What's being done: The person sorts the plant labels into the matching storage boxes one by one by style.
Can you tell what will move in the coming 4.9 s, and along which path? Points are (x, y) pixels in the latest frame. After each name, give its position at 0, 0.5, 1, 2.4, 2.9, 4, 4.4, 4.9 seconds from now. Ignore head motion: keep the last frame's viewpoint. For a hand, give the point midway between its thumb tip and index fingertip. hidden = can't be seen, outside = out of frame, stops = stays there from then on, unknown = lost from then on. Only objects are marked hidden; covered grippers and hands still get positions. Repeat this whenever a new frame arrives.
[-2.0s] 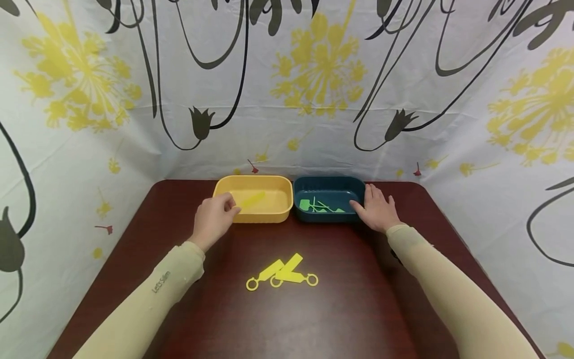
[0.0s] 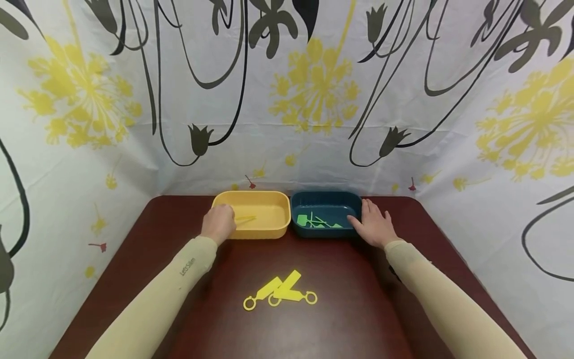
yellow ring plant label: (296, 295) (296, 295) (296, 295) (296, 295) (294, 295) (293, 288) (294, 281) (287, 251)
left hand: (234, 223) (234, 221) (252, 210) (285, 282) (285, 289) (284, 288) (284, 283) (277, 257)

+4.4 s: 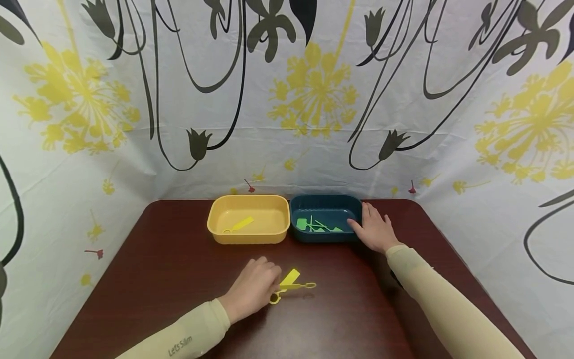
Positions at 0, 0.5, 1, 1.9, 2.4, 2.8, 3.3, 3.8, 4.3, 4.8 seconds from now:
yellow ring plant label: (294, 286) (286, 256) (273, 231) (256, 216) (254, 217) stops
left hand: (284, 288) (276, 262) (263, 238) (249, 219) (244, 214) (244, 213) (240, 216) (240, 216) (247, 211) (250, 206)

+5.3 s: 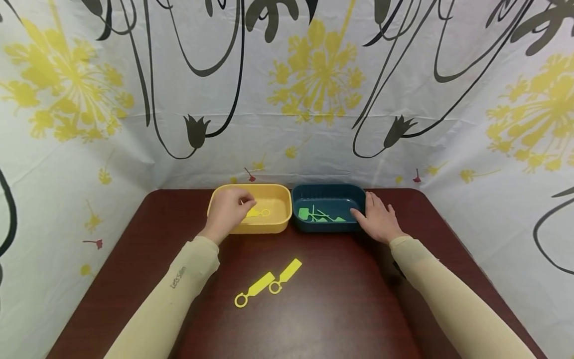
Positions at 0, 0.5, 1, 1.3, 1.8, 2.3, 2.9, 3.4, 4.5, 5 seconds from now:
yellow ring plant label: (289, 272) (289, 272) (289, 272) (289, 272) (289, 272) (289, 272) (289, 271) (290, 270) (293, 279) (290, 260)
left hand: (260, 203) (271, 218) (279, 239) (283, 253) (286, 268) (286, 282) (284, 286) (284, 285) (286, 285) (282, 267)

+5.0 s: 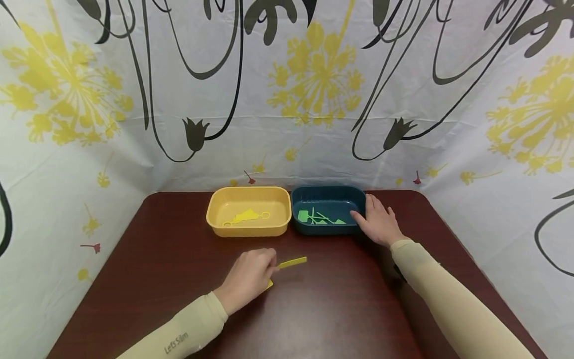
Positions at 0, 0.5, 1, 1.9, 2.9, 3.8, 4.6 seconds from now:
yellow ring plant label: (290, 263) (279, 235) (264, 209) (252, 203) (249, 205) (249, 210) (248, 213)
left hand: (281, 270) (271, 245) (256, 221) (245, 211) (243, 208) stops

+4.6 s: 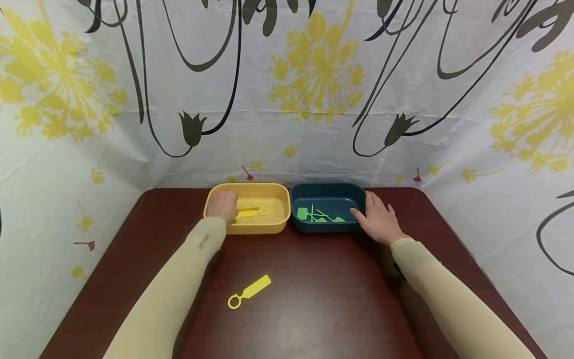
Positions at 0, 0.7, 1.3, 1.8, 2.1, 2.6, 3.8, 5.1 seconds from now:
left hand: (239, 206) (239, 209) (241, 206) (244, 207) (247, 209) (251, 214) (269, 252) (271, 292)

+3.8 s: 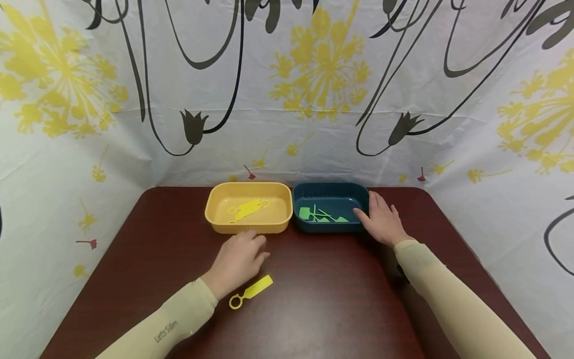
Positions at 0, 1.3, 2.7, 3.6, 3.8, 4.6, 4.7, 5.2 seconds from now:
yellow ring plant label: (255, 289) (255, 289) (263, 285) (264, 272) (264, 260) (262, 223) (261, 219) (256, 210)
left hand: (271, 252) (273, 293) (270, 285) (271, 273) (270, 261) (267, 226) (266, 222) (260, 212)

